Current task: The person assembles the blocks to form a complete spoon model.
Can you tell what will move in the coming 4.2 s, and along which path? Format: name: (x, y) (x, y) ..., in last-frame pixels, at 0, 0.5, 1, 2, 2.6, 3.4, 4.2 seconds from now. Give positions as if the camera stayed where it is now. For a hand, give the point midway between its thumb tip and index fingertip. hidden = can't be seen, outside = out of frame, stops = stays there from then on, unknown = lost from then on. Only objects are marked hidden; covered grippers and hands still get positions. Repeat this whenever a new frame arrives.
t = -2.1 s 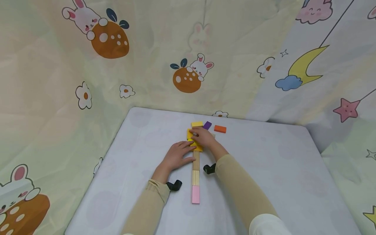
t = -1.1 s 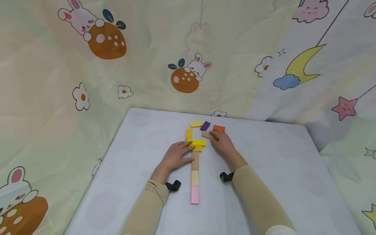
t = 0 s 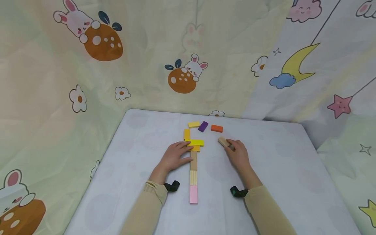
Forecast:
short natural wood block: (223, 142) (223, 145) (222, 145) (217, 142) (201, 135) stops
right hand: (228, 144) (225, 146) (224, 144) (219, 141) (202, 135) stops

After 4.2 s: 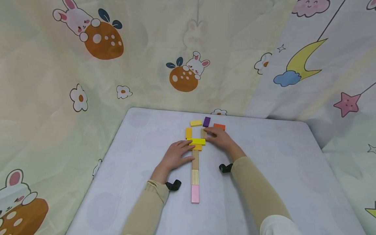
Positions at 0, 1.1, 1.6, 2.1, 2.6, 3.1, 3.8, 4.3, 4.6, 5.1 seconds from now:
red-orange block: (219, 127) (219, 127) (219, 127) (219, 127) (219, 127) (220, 127) (209, 128) (197, 133) stops
right hand: (206, 134) (222, 126) (224, 127) (224, 127) (224, 127) (224, 128) (212, 129) (201, 133) stops

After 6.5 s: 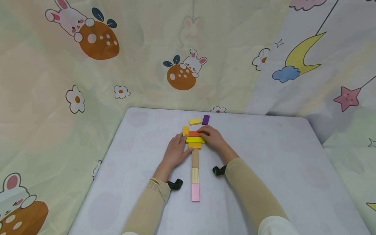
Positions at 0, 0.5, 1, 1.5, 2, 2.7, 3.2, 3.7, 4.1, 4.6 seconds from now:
right hand: (200, 133) (200, 133) (205, 123) (209, 119) (200, 119) (198, 121) (198, 122) (199, 127) stops

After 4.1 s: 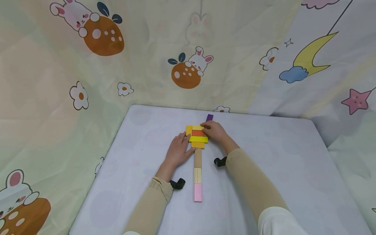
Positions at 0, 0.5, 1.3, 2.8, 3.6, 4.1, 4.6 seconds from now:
right hand: (202, 128) (204, 128) (203, 128) (220, 119) (217, 118) (218, 118) (209, 120)

